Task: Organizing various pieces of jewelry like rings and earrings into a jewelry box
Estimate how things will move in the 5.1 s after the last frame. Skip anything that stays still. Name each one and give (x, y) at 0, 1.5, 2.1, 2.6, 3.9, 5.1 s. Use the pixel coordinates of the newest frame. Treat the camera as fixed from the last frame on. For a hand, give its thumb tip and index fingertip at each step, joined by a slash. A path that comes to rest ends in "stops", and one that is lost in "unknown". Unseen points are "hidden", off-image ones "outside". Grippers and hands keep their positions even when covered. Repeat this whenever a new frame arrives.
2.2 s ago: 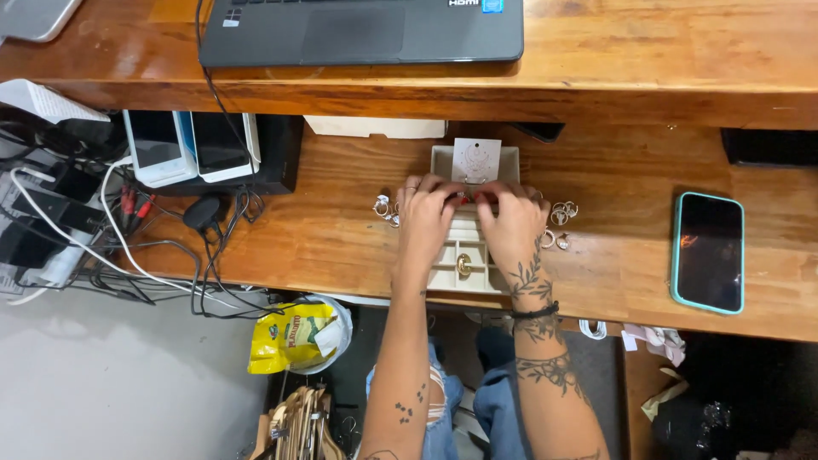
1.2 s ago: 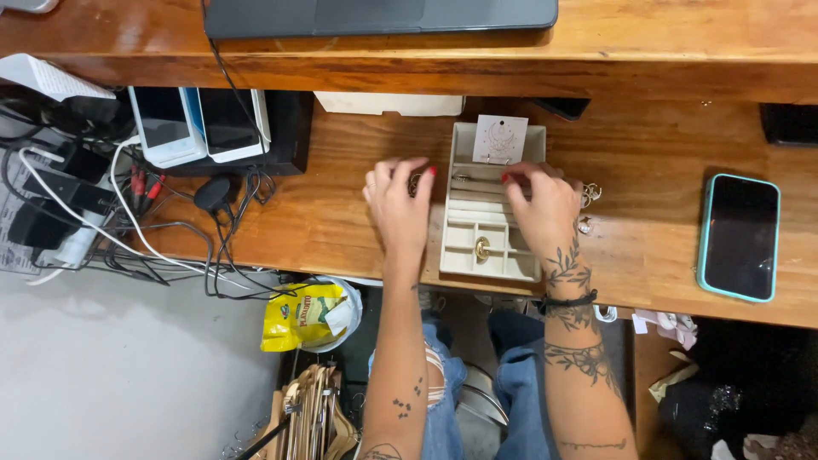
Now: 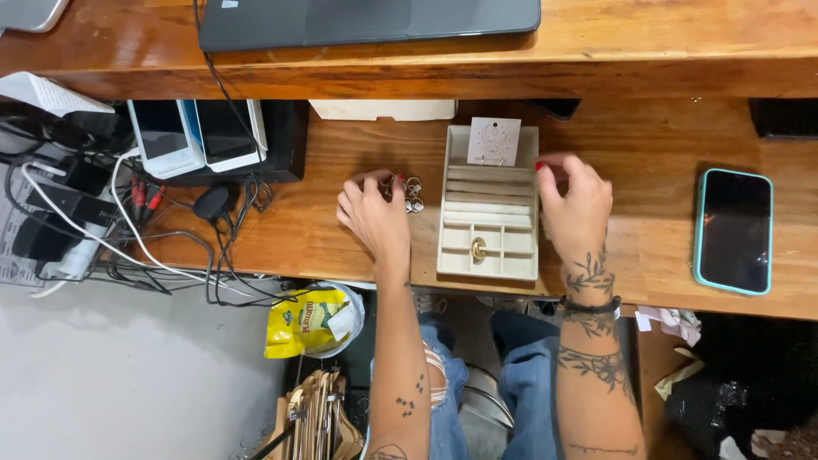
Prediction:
white earring card: (493, 142) (493, 142) (493, 142) (496, 141) (353, 188) (350, 189)
chunky gold ring: (478, 249) (586, 181) (594, 194) (601, 205) stops
left hand: (400, 178)/(386, 181) (470, 195)/(469, 183) (471, 196)/(469, 183) (484, 149)/(466, 133) (337, 186)/(314, 182) (471, 185)/(472, 181)
right hand: (541, 167)/(543, 160) (580, 189)/(600, 170) (578, 189)/(591, 169) (488, 218)/(486, 213) (584, 177)/(582, 170) (569, 216)/(562, 196)

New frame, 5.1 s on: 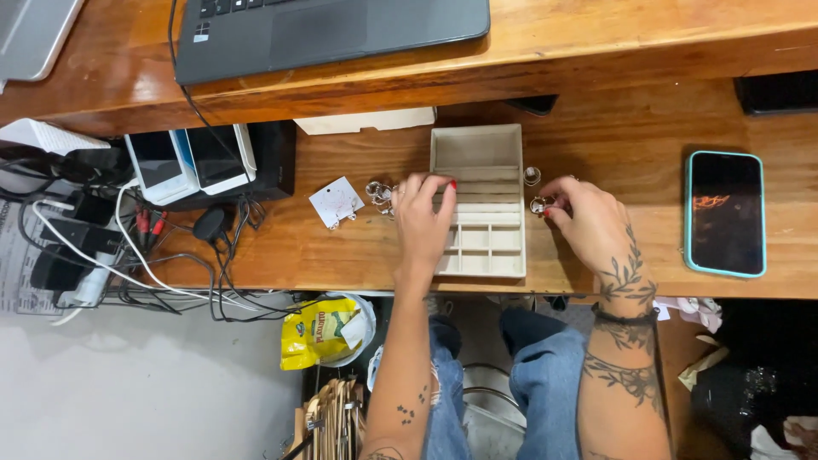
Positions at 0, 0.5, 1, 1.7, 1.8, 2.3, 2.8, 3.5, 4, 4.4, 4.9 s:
ring with pink oval stone: (539, 204) (536, 203) (509, 207) (499, 213) (505, 213) (505, 213) (505, 213) hidden hidden hidden hidden
ornate metal ring: hidden hidden hidden hidden hidden (537, 206) (503, 194) (477, 214) stops
left hand: (451, 189)/(451, 185) (451, 189)/(451, 186) (452, 189)/(452, 186) (453, 190)/(453, 186) (453, 190)/(453, 187) (453, 190)/(453, 187) (454, 190)/(452, 187) (454, 190)/(453, 186) (411, 191)/(408, 181) (400, 207)/(392, 190) (400, 213)/(397, 208)
right hand: (551, 212)/(544, 193) (545, 196)/(538, 190) (509, 208)/(509, 202) (498, 212)/(501, 209) (523, 194)/(522, 187) (540, 212)/(543, 195) (504, 197)/(510, 175) (481, 215)/(486, 211) (483, 206)/(481, 195) stops

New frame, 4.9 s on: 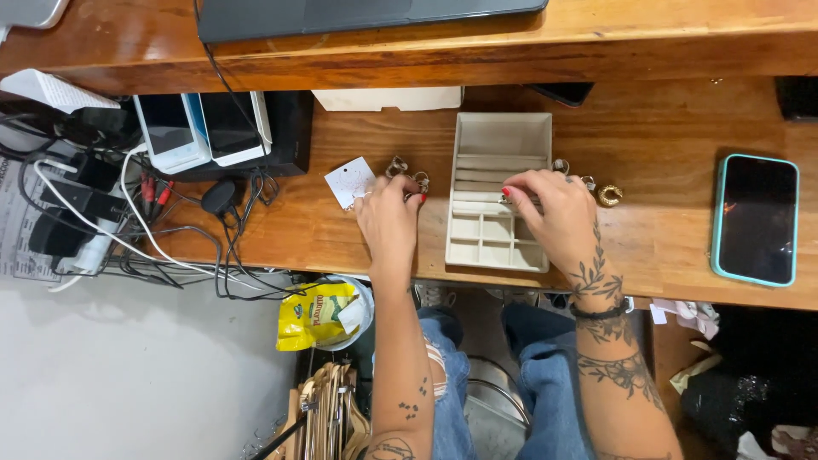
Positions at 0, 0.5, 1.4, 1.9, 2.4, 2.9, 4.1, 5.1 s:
silver ring with round stone: (421, 183) (453, 187) (500, 182) (502, 182) (491, 182) (494, 180) (494, 184) (487, 199)
left hand: (418, 198)/(416, 193) (454, 189)/(460, 181) (486, 179)/(495, 172) (489, 180)/(496, 189) (480, 174)/(489, 181) (490, 179)/(488, 169) (490, 187)/(489, 182) (478, 202)/(477, 201)
right hand: (506, 190)/(506, 188) (509, 188)/(507, 186) (513, 178)/(509, 170) (516, 174)/(518, 167) (505, 186)/(507, 177) (500, 187)/(505, 178) (506, 186)/(516, 155) (498, 203)/(498, 201)

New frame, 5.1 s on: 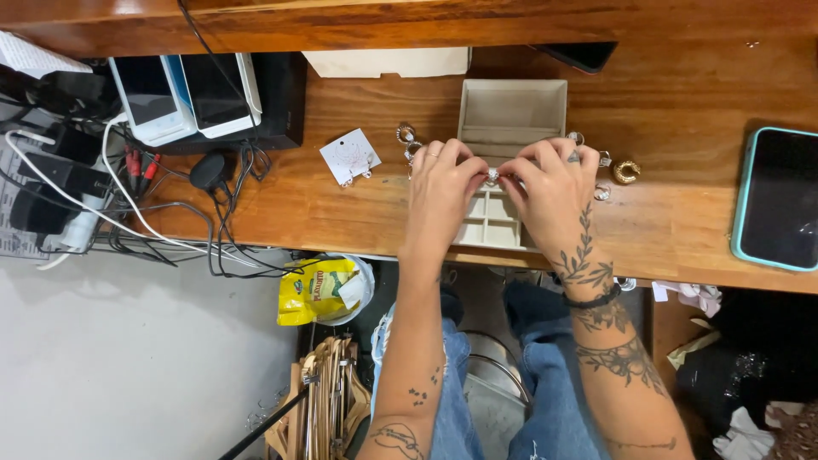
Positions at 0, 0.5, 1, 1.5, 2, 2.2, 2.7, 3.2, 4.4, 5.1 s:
small silver ring: hidden hidden hidden (413, 175) (411, 175) (416, 167) (442, 152) (465, 161) (473, 176) (467, 179)
silver ring with pale stone: hidden hidden hidden (425, 166) (425, 166) (425, 166) (445, 161) (474, 167) (535, 146) (535, 147)
left hand: (484, 176)/(483, 176) (486, 178)/(482, 178) (485, 177)/(482, 180) (394, 157)/(395, 147) (424, 180)/(408, 168) (415, 173)/(412, 165) (432, 154)/(435, 141) (466, 161)/(468, 147) (471, 173)/(478, 168) (468, 179)/(476, 174)
right hand: (504, 177)/(505, 175) (502, 176)/(507, 175) (501, 175)/(504, 176) (499, 177)/(503, 172) (515, 151)/(516, 145) (519, 149)/(517, 146) (489, 169)/(481, 144) (478, 166)/(478, 153) (548, 134)/(546, 120) (549, 136)/(545, 123)

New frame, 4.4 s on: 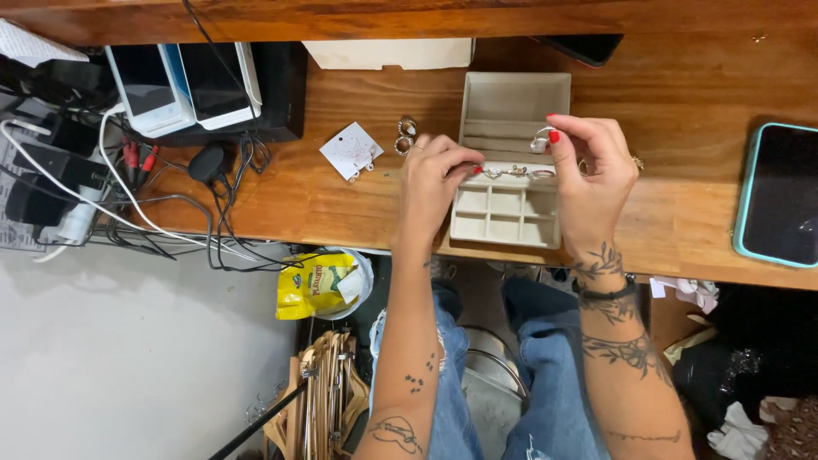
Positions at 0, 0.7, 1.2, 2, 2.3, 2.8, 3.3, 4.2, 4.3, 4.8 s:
silver ring with pale stone: (542, 141) (542, 142) (532, 146) (535, 141) (534, 144) (552, 144) (543, 159) stops
left hand: (475, 168)/(482, 162) (472, 173)/(481, 168) (475, 165)/(478, 157) (480, 153)/(474, 153) (481, 155)/(476, 155) (451, 136)/(446, 143) (459, 138)/(454, 144) (474, 148)/(470, 151) stops
right hand: (555, 128)/(554, 113) (556, 130)/(553, 117) (543, 133)/(542, 120) (542, 136)/(550, 122) (538, 139)/(544, 125) (556, 143)/(555, 131) (549, 159)/(544, 156) (595, 175)/(600, 149) (596, 169)/(598, 152) (584, 163)/(586, 157)

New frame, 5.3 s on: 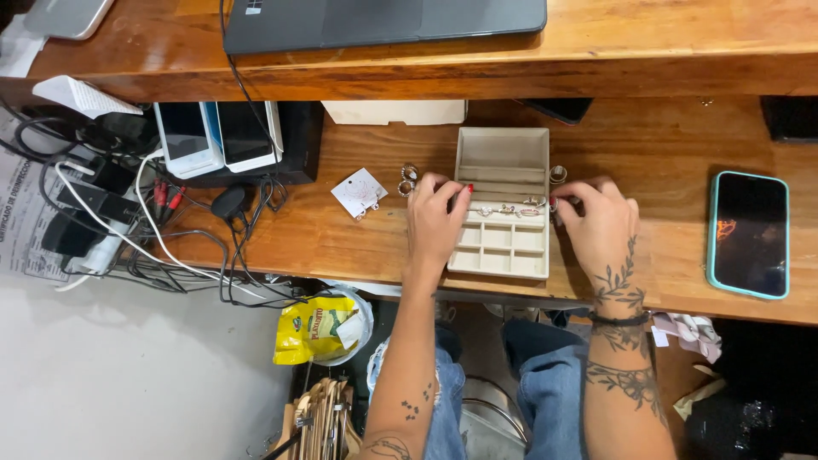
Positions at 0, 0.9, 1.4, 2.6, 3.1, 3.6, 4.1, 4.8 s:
thin silver ring: (553, 207) (524, 187) (519, 190) (509, 203) stops
left hand: (467, 191)/(463, 194) (520, 193)/(520, 190) (500, 193)/(502, 184) (493, 196)/(496, 190) (445, 190)/(447, 182) (439, 208)/(433, 194) (445, 207)/(445, 187) (445, 206)/(449, 194)
right hand: (560, 200)/(556, 193) (529, 197)/(529, 177) (531, 189)/(526, 183) (518, 205)/(516, 200) (570, 196)/(567, 184) (561, 220)/(562, 206) stops

